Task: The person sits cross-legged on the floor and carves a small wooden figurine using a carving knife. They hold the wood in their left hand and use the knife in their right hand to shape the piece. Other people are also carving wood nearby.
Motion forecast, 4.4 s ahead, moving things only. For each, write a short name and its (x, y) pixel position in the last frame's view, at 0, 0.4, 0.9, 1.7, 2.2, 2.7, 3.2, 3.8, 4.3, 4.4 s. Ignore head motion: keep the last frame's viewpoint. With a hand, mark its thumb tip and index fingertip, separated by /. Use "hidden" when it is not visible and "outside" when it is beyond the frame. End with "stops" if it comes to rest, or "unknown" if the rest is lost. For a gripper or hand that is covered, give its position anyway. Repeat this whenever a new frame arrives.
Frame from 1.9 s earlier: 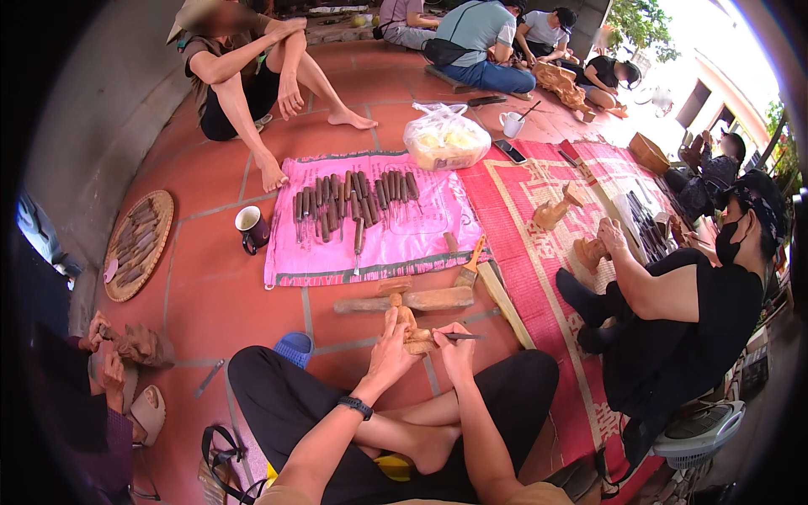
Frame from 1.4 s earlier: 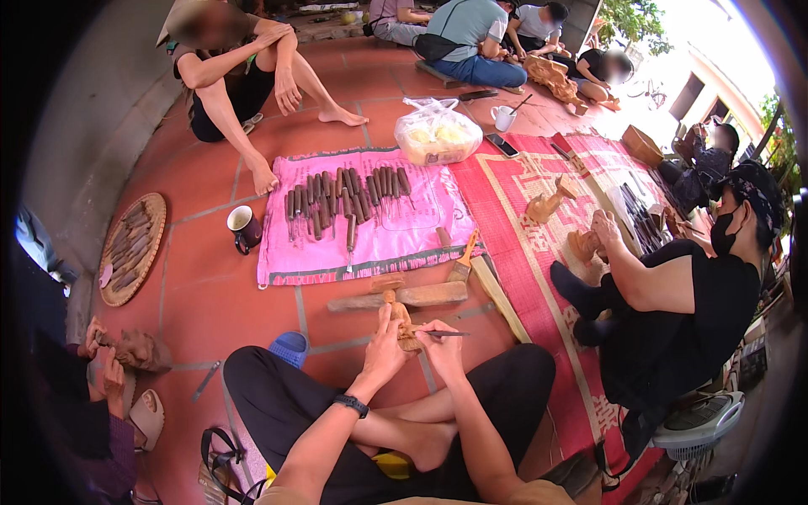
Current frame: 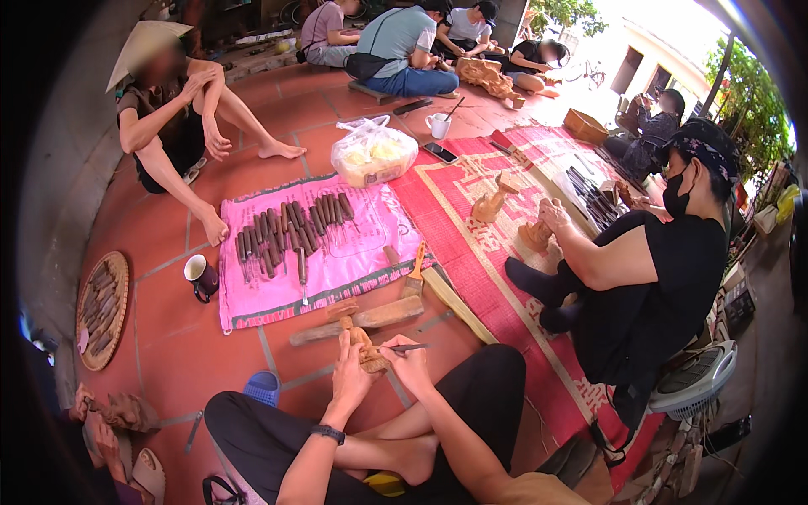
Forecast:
dark-handled carving knife: (404, 347) (400, 346) (405, 346) (416, 342) (405, 334) (397, 337) (410, 334) (398, 336) (406, 333) (410, 332)

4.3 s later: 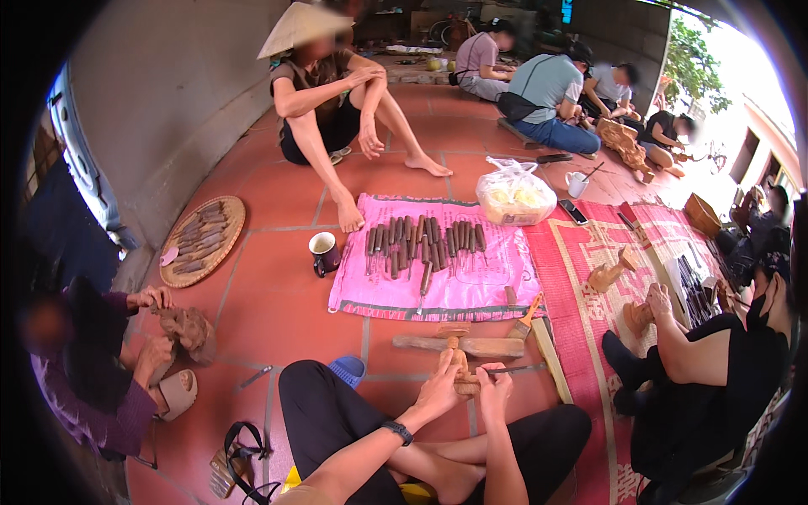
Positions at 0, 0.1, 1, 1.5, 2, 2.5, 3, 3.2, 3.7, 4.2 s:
dark-handled carving knife: (502, 370) (506, 370) (496, 370) (484, 370) (496, 370) (486, 369) (501, 367) (497, 368) (483, 372) (488, 370)

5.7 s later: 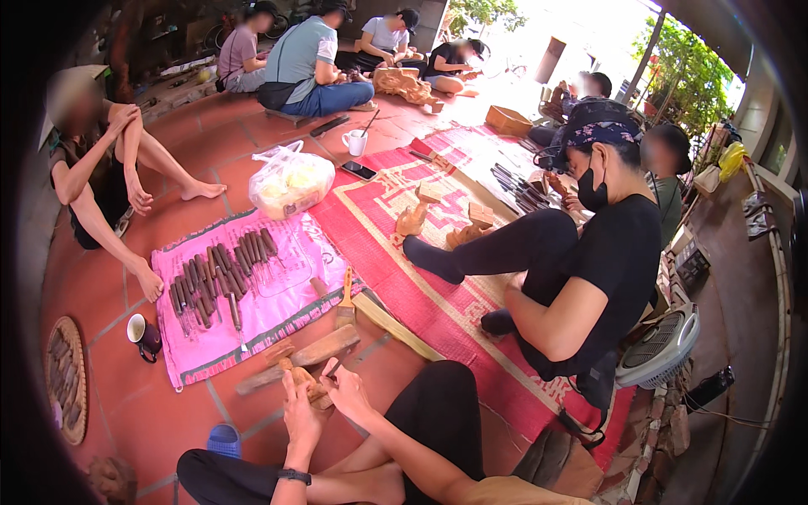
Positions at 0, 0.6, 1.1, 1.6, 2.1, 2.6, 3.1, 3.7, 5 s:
small wooden figurine: (304, 385) (299, 385) (300, 387) (298, 403) (298, 403) (298, 403) (298, 403) (298, 403) (301, 384)
dark-handled carving knife: (332, 371) (320, 380) hidden hidden hidden hidden hidden (725, 146) (330, 376)
left hand: (326, 407)/(309, 385) (329, 408)/(309, 386) (340, 410)/(328, 397) (381, 457)/(362, 454) (380, 459)/(353, 455) (370, 457)/(340, 451) (382, 441)/(348, 434) (271, 409)/(245, 384) (323, 412)/(305, 381)
right hand: (320, 378)/(326, 373) (318, 379)/(324, 377) (313, 300)/(317, 303) (271, 301)/(273, 302) (276, 304)/(282, 304) (273, 300)/(276, 305) (270, 274)/(278, 278) (735, 145)/(725, 147) (321, 380)/(325, 381)

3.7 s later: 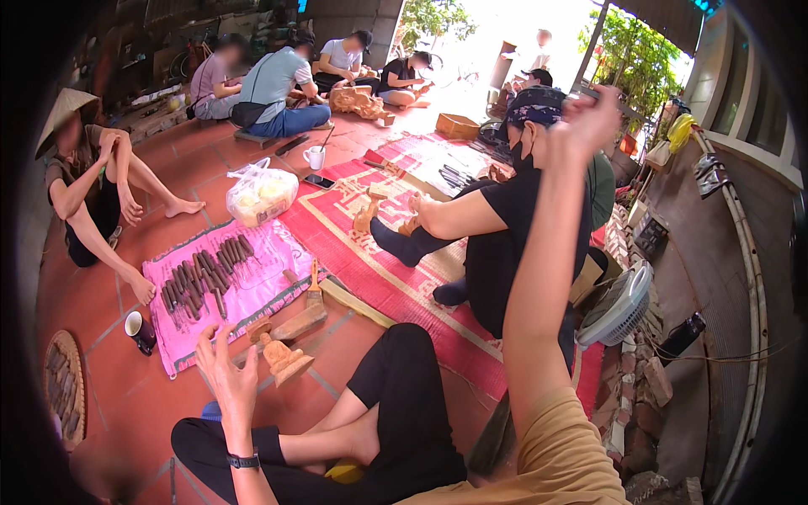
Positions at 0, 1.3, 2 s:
dark-handled carving knife: (586, 93) (305, 349) (309, 347)
left hand: (254, 354)/(234, 329) (302, 383)/(284, 355) (306, 380)/(288, 355)
right hand: (596, 90)/(585, 94) (298, 353)/(301, 354) (298, 353)/(303, 351)

